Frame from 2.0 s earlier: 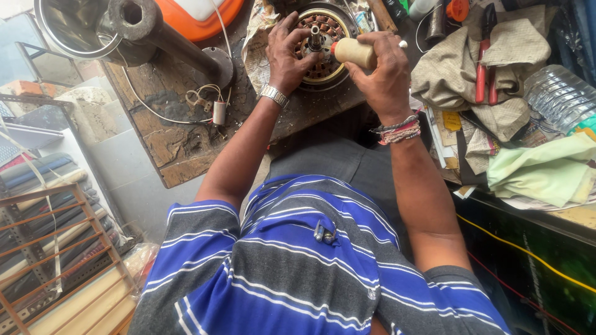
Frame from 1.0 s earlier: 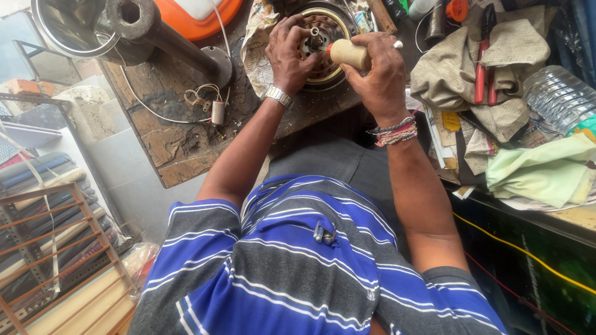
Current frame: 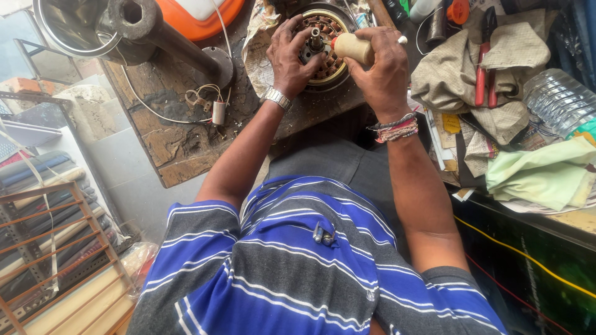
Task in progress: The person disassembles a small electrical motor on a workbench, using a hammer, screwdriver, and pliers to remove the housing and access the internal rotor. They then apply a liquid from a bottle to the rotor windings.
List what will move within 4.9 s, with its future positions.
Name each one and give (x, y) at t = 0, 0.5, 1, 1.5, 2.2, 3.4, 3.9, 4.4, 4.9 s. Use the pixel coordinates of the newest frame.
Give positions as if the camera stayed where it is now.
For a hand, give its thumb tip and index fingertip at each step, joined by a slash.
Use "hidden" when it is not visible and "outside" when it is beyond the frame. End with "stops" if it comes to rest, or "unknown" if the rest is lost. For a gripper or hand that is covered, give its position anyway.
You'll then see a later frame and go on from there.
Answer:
beige squeeze bottle with red cap: (353, 47) (352, 50) (353, 50) (352, 49) (352, 48) (371, 49) (446, 26) (415, 29) (415, 29)
right hand: (345, 59)/(359, 34) (344, 61)/(359, 36) (345, 61)/(360, 36) (345, 60)/(359, 35) (343, 61)/(359, 36) (363, 54)/(383, 38) (430, 36)/(466, 17) (412, 45)/(440, 27) (344, 98)/(349, 90)

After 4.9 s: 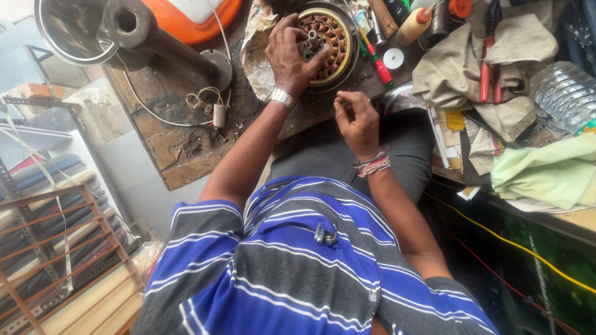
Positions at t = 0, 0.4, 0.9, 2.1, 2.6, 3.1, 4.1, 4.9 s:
left hand: (328, 51)/(305, 38) (327, 56)/(305, 40) (324, 61)/(316, 39) (326, 59)/(309, 36) (305, 59)/(282, 29) (289, 54)/(275, 37) (322, 73)/(287, 25) (323, 57)/(291, 19)
right hand: (340, 101)/(345, 92) (338, 72)/(346, 63) (336, 75)/(344, 66) (338, 74)/(344, 67) (342, 79)/(356, 63) (333, 77)/(363, 53) (377, 71)/(377, 57) (370, 54)/(368, 51)

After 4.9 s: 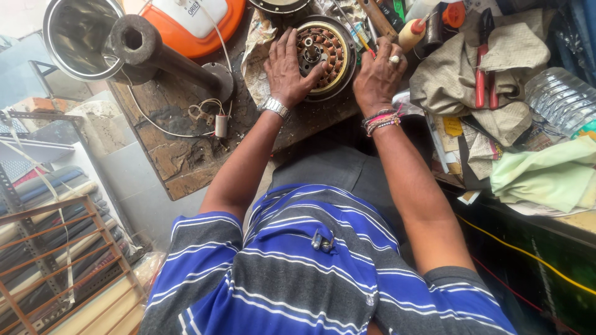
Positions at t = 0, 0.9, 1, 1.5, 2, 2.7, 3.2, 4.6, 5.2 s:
small green-handled screwdriver: hidden (365, 62) (365, 64) (369, 69) (356, 84) (379, 70) (367, 85) (352, 84) (353, 79)
left hand: (324, 66)/(293, 29) (323, 66)/(293, 30) (323, 67)/(294, 30) (321, 71)/(294, 31) (321, 72)/(295, 32) (317, 74)/(292, 33) (316, 75)/(293, 32) (312, 73)/(288, 27) (312, 71)/(288, 26)
right hand: (371, 62)/(369, 59) (364, 60)/(371, 54) (365, 59)/(371, 53) (368, 69)/(372, 62) (353, 91)/(355, 83) (373, 69)/(376, 57) (362, 84)/(363, 78) (350, 92)/(348, 84) (354, 84)/(353, 77)

